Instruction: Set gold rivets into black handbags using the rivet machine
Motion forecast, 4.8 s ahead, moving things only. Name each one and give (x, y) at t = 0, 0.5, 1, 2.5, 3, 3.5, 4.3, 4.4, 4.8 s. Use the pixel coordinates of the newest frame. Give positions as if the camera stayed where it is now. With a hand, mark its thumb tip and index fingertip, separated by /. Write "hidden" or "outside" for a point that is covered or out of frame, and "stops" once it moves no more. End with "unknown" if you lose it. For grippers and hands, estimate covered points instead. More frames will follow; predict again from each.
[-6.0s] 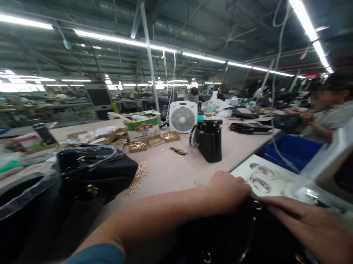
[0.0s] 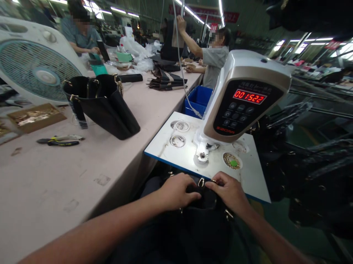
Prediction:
black handbag with gold hardware: (199, 220) (195, 216) (191, 211) (204, 182) (203, 181) (203, 184) stops

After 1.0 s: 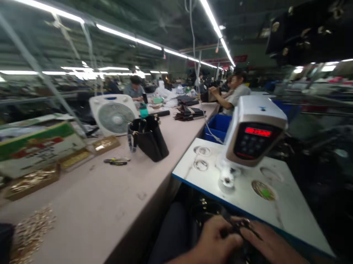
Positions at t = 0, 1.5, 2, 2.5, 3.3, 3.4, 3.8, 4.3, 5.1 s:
black handbag with gold hardware: (226, 238) (236, 209) (235, 208) (236, 212) (234, 214) (234, 214) (236, 216) (233, 210) (231, 210)
left hand: (247, 245)/(243, 241) (229, 180)/(228, 182) (233, 178)/(232, 175) (242, 200)/(239, 195) (234, 181)/(233, 189) (234, 181)/(233, 190) (235, 182)/(229, 189) (235, 180)/(229, 188) (234, 178)/(227, 187)

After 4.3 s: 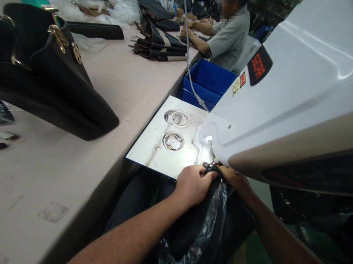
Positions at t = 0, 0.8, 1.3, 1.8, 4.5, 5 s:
black handbag with gold hardware: (208, 220) (206, 220) (201, 219) (206, 220) hidden hidden

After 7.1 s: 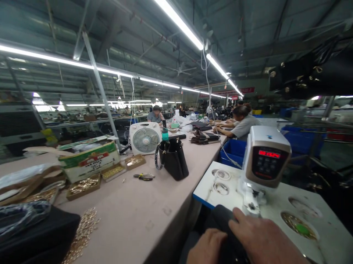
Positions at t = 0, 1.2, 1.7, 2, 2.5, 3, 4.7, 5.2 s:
black handbag with gold hardware: (229, 243) (230, 258) (229, 258) (220, 251) outside outside (248, 252) outside
left hand: (231, 261)/(230, 231) (224, 243)/(235, 239) outside outside/(207, 262) outside outside/(236, 247) unknown
right hand: (247, 230)/(232, 230) (253, 252)/(229, 240) outside (237, 259)/(230, 251) (229, 244)/(224, 241) (227, 239)/(223, 234) outside/(238, 225) outside/(248, 235)

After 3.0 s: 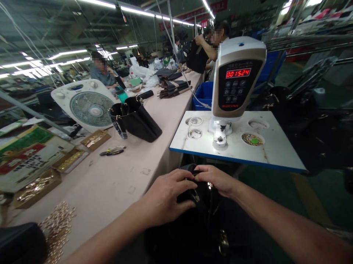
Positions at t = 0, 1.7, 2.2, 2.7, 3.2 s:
black handbag with gold hardware: (196, 220) (209, 190) (239, 219) (216, 214) (224, 191)
right hand: (194, 181)/(191, 176) (213, 201)/(199, 171) (236, 233)/(209, 178) (217, 189)/(216, 177) (223, 164)/(221, 165)

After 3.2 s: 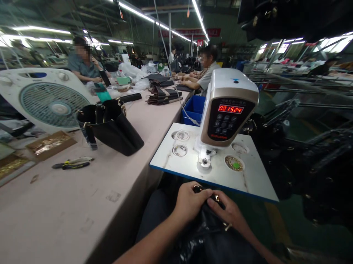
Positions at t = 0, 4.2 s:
black handbag with gold hardware: (207, 236) (209, 180)
left hand: (211, 190)/(204, 196) (198, 161)/(197, 169)
right hand: (208, 198)/(206, 195) (205, 161)/(207, 169)

